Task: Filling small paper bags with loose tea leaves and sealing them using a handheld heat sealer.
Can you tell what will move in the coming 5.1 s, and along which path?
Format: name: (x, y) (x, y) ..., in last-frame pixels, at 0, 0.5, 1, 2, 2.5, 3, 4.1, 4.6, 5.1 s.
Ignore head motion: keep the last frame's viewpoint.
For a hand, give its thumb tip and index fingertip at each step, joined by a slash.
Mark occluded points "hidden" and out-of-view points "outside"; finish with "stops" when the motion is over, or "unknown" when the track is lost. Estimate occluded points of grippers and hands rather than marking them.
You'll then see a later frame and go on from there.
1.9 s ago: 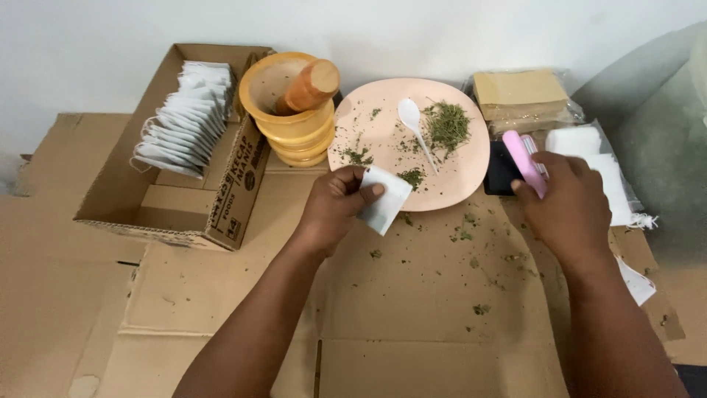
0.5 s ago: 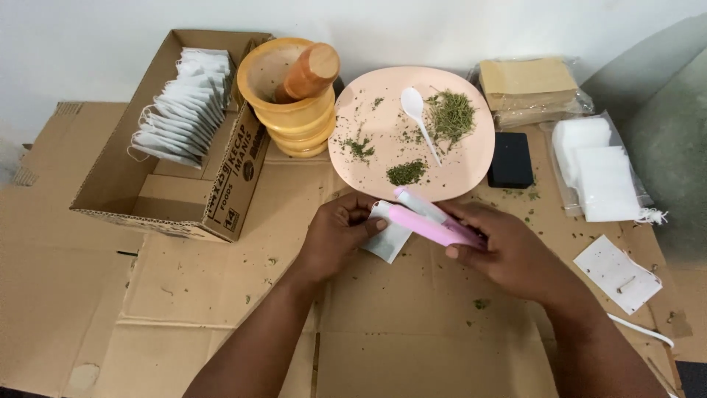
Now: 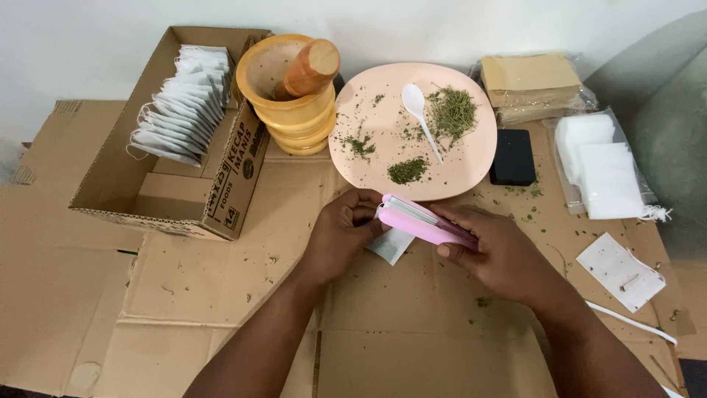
filled white tea bag: (392, 240) (392, 240) (392, 241) (392, 241) (392, 242) (392, 241) (402, 227) stops
right hand: (436, 246)/(429, 206) (436, 247)/(427, 210) (435, 246)/(428, 213) (437, 246)/(427, 214) (438, 245)/(428, 213) (440, 242)/(432, 213) (446, 235)/(440, 208) stops

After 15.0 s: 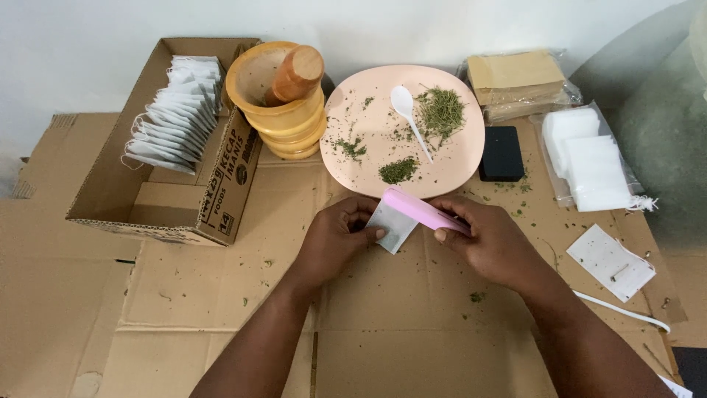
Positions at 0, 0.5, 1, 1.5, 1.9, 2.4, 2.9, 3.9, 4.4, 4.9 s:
pink handheld heat sealer: (428, 214) (427, 215) (427, 215) (447, 189) (527, 159) (526, 161) (524, 163) hidden hidden hidden
filled white tea bag: (392, 224) (392, 225) (392, 225) (397, 217) (389, 212) (373, 206) (358, 184) stops
left hand: (387, 230)/(384, 211) (387, 231)/(384, 209) (387, 230)/(384, 211) (386, 230)/(383, 209) (376, 225)/(375, 208) (365, 222)/(356, 195) (356, 210)/(349, 209) (328, 199)/(324, 185) stops
right hand: (436, 232)/(430, 208) (434, 233)/(428, 208) (434, 233)/(427, 208) (457, 219)/(458, 180) (521, 177)/(546, 148) (521, 182)/(541, 156) (516, 184)/(537, 158) (482, 122)/(496, 100) (467, 96)/(486, 85) (479, 94)/(486, 91)

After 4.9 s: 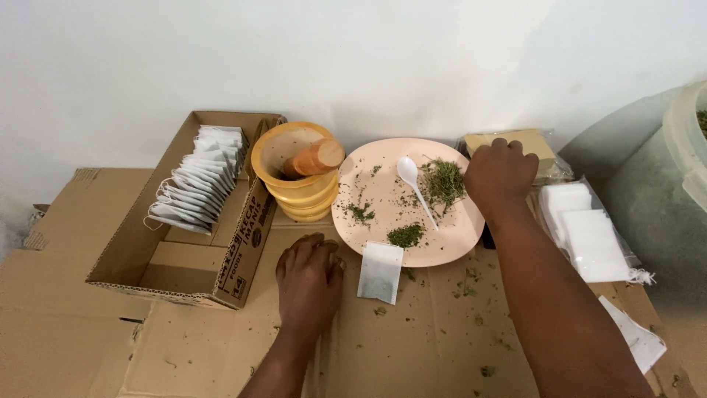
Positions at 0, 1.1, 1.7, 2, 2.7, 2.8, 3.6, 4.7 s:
brown paper pouch: (510, 148) (447, 183) (435, 262) (427, 264) (418, 275) (417, 276) (397, 281) (388, 287)
left hand: (335, 265)/(335, 246) (337, 258)/(333, 246) (388, 285)/(392, 271) (386, 283)/(388, 273) (370, 277)/(376, 265) (366, 276)/(371, 263) (349, 264)/(360, 253) (347, 259)/(350, 243)
right hand: (479, 167)/(485, 164) (441, 195)/(442, 202) (438, 284)/(429, 286) (442, 280)/(424, 284) (476, 262)/(461, 246) (478, 262)/(459, 250) (435, 281)/(442, 262) (421, 289)/(432, 267)

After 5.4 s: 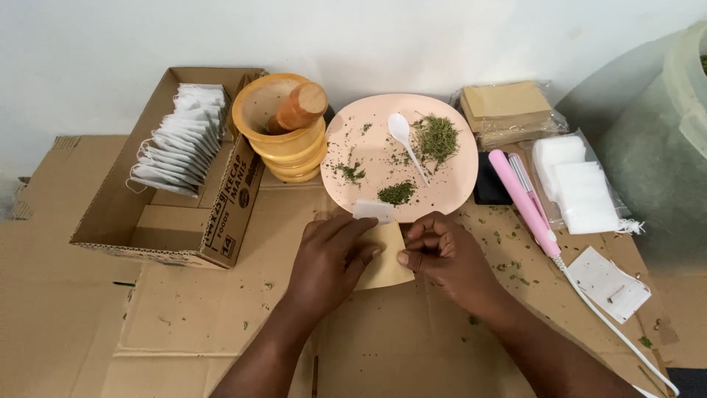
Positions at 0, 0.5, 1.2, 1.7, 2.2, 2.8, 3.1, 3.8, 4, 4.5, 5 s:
brown paper pouch: (376, 258) (374, 264) (374, 269) (375, 269) (373, 268) (373, 270) (374, 270) (376, 274) (375, 275) (372, 276) (368, 280)
left hand: (373, 247)/(375, 221) (373, 246)/(373, 226) (373, 249)/(376, 232) (375, 249)/(379, 229) (373, 250)/(372, 228) (373, 248)/(373, 227) (374, 251)/(375, 228) (381, 254)/(379, 229) (380, 256)/(379, 230) (376, 256)/(376, 235) (374, 257)/(372, 235)
right hand: (398, 257)/(407, 241) (394, 261)/(401, 247) (394, 257)/(403, 239) (393, 257)/(400, 243) (396, 258)/(397, 242) (405, 246)/(395, 235) (406, 249)/(396, 236) (403, 257)/(397, 245) (402, 258)/(395, 245) (397, 265)/(399, 254) (395, 278)/(397, 266)

